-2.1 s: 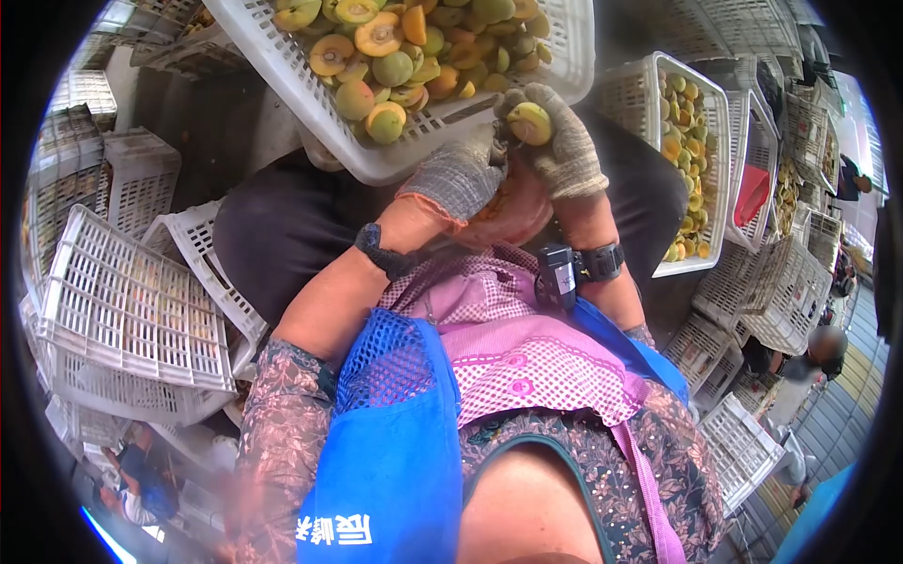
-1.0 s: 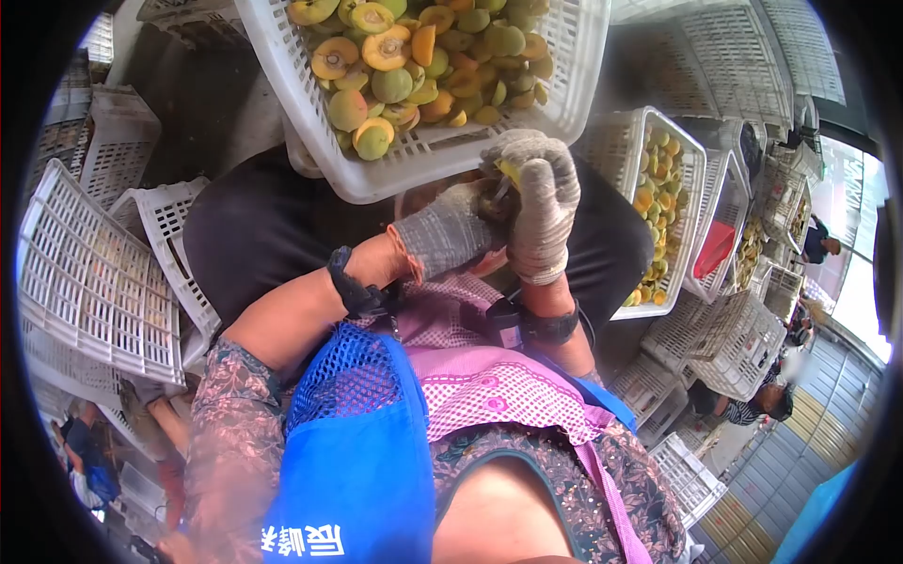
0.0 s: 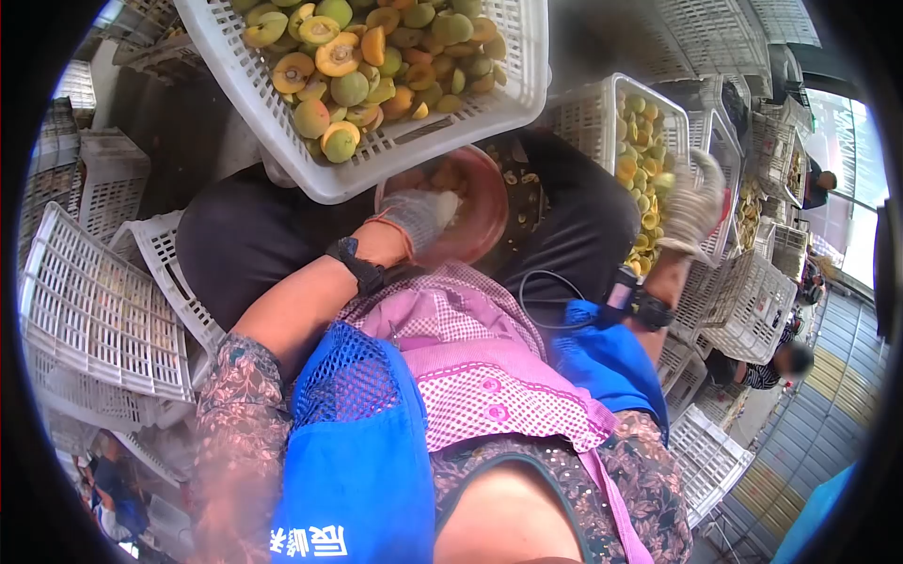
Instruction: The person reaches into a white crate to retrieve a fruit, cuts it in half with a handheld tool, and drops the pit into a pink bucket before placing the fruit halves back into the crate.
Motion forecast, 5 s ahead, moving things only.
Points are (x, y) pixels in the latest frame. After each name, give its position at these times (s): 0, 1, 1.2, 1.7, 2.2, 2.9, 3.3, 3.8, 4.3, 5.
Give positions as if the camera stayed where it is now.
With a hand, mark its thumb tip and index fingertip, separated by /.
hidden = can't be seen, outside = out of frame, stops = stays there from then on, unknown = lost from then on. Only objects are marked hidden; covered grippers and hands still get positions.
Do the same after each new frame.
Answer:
small metal pitting tool: hidden (447, 165) (452, 170) (450, 172) (463, 161) (470, 191) (452, 173) (428, 148) (454, 166) (456, 173)
orange peach half: hidden (463, 149) (470, 154) (455, 147) (467, 145) (482, 173) hidden hidden hidden hidden
deep orange peach half: hidden hidden hidden hidden hidden hidden hidden hidden (468, 144) (450, 152)
left hand: (448, 227)/(444, 201) (443, 182)/(440, 167) (441, 200)/(440, 183) (448, 216)/(458, 191) (467, 207)/(459, 196) (460, 232)/(471, 223) (437, 237)/(434, 207) (425, 165)/(418, 150) (447, 182)/(445, 166) (450, 214)/(456, 196)
right hand: (687, 156)/(695, 148) (470, 134)/(454, 128) (466, 143)/(462, 133) (458, 135)/(446, 136) (468, 124)/(454, 128) (482, 138)/(470, 158) (671, 150)/(668, 143) (392, 110)/(403, 78) (473, 131)/(456, 124) (451, 140)/(437, 139)

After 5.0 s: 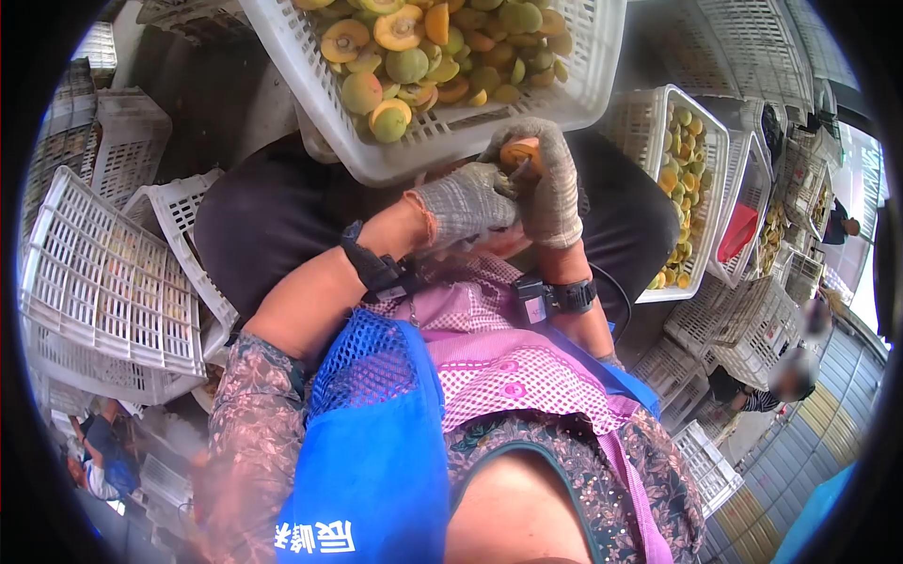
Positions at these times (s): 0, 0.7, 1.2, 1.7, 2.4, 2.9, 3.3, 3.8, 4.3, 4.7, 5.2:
small metal pitting tool: (516, 172) (522, 223) (555, 203) (534, 185) (500, 159) (508, 151) (509, 164) (507, 180) (508, 185) (518, 190) (521, 209)
deep orange peach half: (521, 154) (594, 179) (582, 184) (709, 204) hidden hidden hidden hidden hidden hidden hidden
yellow-green peach half: hidden hidden hidden hidden hidden (534, 134) (534, 155) (524, 155) (514, 154) (544, 165) hidden
left hand: (505, 214)/(512, 195) (518, 239)/(509, 228) (544, 227)/(551, 192) (483, 236)/(476, 205) (494, 170)/(491, 163) (510, 174)/(510, 152) (493, 176)/(492, 165) (527, 208)/(532, 184) (515, 202)/(516, 187) (501, 237)/(499, 219) (516, 220)/(510, 202)
right hand: (526, 142)/(505, 136) (621, 149)/(602, 154) (615, 169)/(587, 156) (715, 193)/(713, 187) (474, 92)/(468, 75) (560, 117)/(520, 107) (519, 153)/(520, 130) (525, 141)/(521, 129) (506, 141)/(497, 146) (557, 129)/(540, 152) (747, 179)/(755, 175)

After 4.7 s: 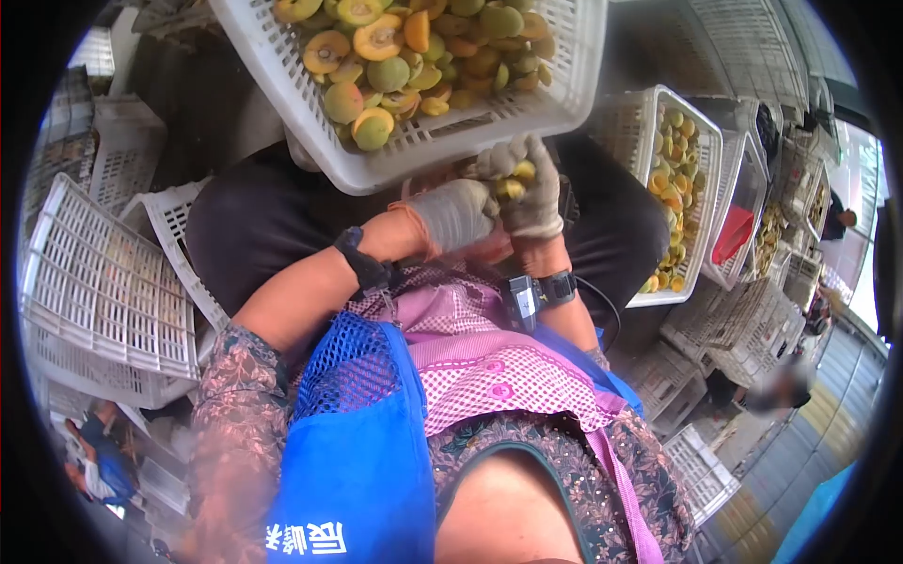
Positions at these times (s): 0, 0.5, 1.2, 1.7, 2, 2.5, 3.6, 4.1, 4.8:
small metal pitting tool: (499, 196) (499, 216) (485, 110) (485, 149) (489, 165) (482, 208) (486, 147) (487, 125) (499, 166)
small yellow-green peach half: hidden hidden (496, 86) (513, 129) (506, 141) hidden hidden hidden hidden
pale green peach half: hidden hidden hidden hidden hidden hidden hidden (512, 108) (518, 140)
left hand: (483, 243)/(481, 225) (493, 227)/(488, 208) (472, 136)/(468, 115) (481, 170)/(479, 138) (480, 184)/(482, 172) (470, 231)/(473, 203) (472, 166)/(475, 146) (482, 155)/(481, 128) (482, 202)/(490, 177)
right hand: (536, 133)/(518, 158) (736, 179)/(745, 175) (503, 71)/(488, 72) (539, 112)/(505, 105) (532, 118)/(500, 124) (716, 172)/(710, 165) (473, 93)/(481, 76) (541, 102)/(512, 82) (533, 117)/(506, 119)

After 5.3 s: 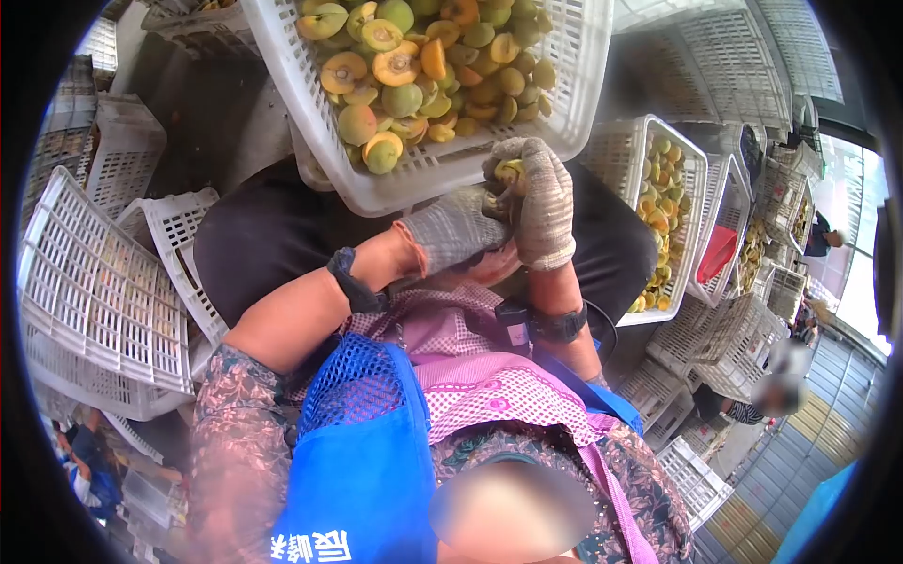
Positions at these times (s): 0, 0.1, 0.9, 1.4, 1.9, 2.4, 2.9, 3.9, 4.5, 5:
small metal pitting tool: (501, 197) (488, 202) (503, 233) (503, 172) (499, 184) (507, 196) (492, 202) (492, 171) (496, 189) (497, 209)
yellow-orange peach half: hidden hidden hidden (506, 87) (521, 172) (522, 180) (511, 183) hidden hidden hidden
yellow-green peach half: hidden hidden hidden hidden hidden hidden hidden hidden (517, 175) (505, 190)
left hand: (523, 238)/(519, 226) (514, 240)/(511, 233) (485, 249)/(483, 235) (497, 192)/(504, 175) (494, 207)/(497, 178) (493, 247)/(508, 220) (481, 246)/(476, 238) (480, 181)/(475, 164) (488, 212)/(485, 195) (490, 238)/(486, 233)
right hand: (515, 152)/(497, 154) (511, 156)/(492, 162) (700, 183)/(709, 174) (517, 94)/(510, 77) (513, 176)/(513, 153) (535, 154)/(512, 159) (531, 144)/(504, 169) (467, 115)/(468, 99) (540, 152)/(510, 149) (509, 169)/(492, 178)

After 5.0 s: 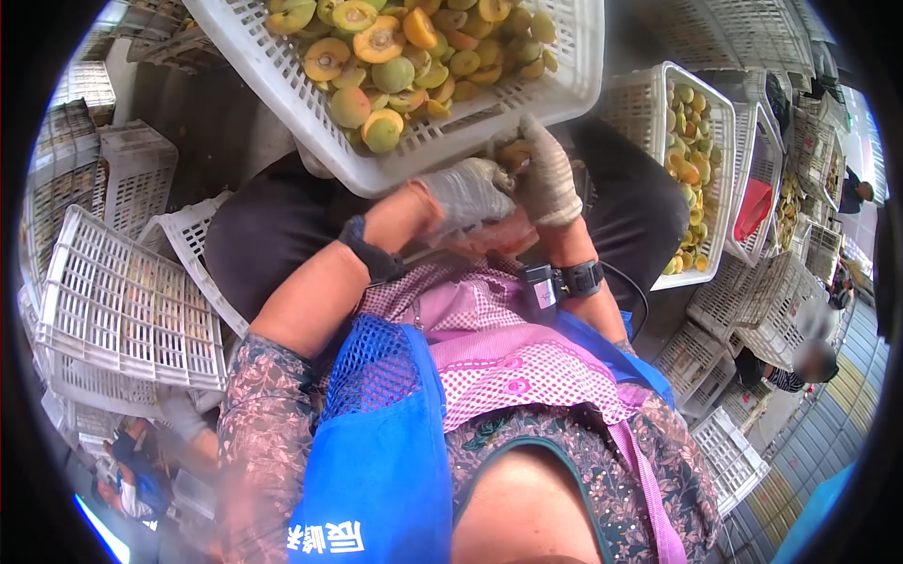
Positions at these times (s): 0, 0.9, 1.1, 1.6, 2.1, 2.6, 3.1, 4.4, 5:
small metal pitting tool: (508, 175) (503, 195) (518, 181) (506, 166) (496, 121) (489, 112) (493, 150) (511, 198) (488, 112)
golden yellow peach half: hidden hidden hidden hidden hidden (530, 121) (517, 144) (534, 150) hidden
left hand: (503, 206)/(499, 202) (493, 204)/(494, 186) (497, 198)/(503, 178) (500, 181)/(497, 178) (493, 143)/(488, 130) (491, 161)/(496, 137) (482, 172)/(479, 150) (499, 249)/(497, 237) (482, 155)/(499, 124)
right hand: (514, 130)/(499, 142) (745, 177)/(753, 170) (652, 105)/(653, 88) (478, 70)/(494, 63) (492, 85)/(494, 71) (536, 123)/(516, 105) (515, 133)/(504, 112) (562, 122)/(545, 128) (474, 44)/(475, 27)

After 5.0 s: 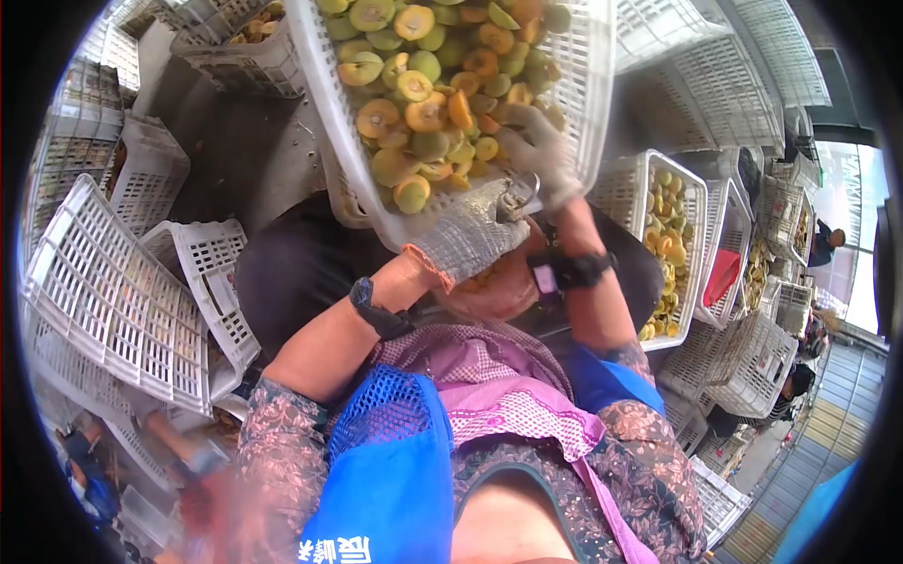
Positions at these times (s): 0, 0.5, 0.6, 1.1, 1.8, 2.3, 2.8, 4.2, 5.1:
small metal pitting tool: (519, 193) (481, 174) (493, 188) (508, 222) (508, 243) (521, 268) hidden (513, 245) hidden
large orange peach half: hidden (513, 182) (526, 193) (532, 213) (526, 222) (539, 232) (699, 240) hidden hidden
orange peach half: hidden hidden hidden hidden hidden hidden hidden (524, 224) (712, 262)
left hand: (511, 227)/(526, 204) (493, 207)/(493, 194) (496, 223)/(498, 208) (499, 242)/(499, 229) (516, 276)/(527, 260) (512, 304)/(517, 287) (465, 275)/(471, 259) (497, 271)/(504, 268) (484, 292)/(480, 267)
right hand: (508, 132)/(509, 117) (527, 180)/(511, 161) (533, 198)/(528, 170) (543, 198)/(530, 188) (539, 205)/(524, 202) (555, 204)/(535, 214) (695, 233)/(704, 228) (534, 203)/(527, 199) (706, 246)/(710, 240)

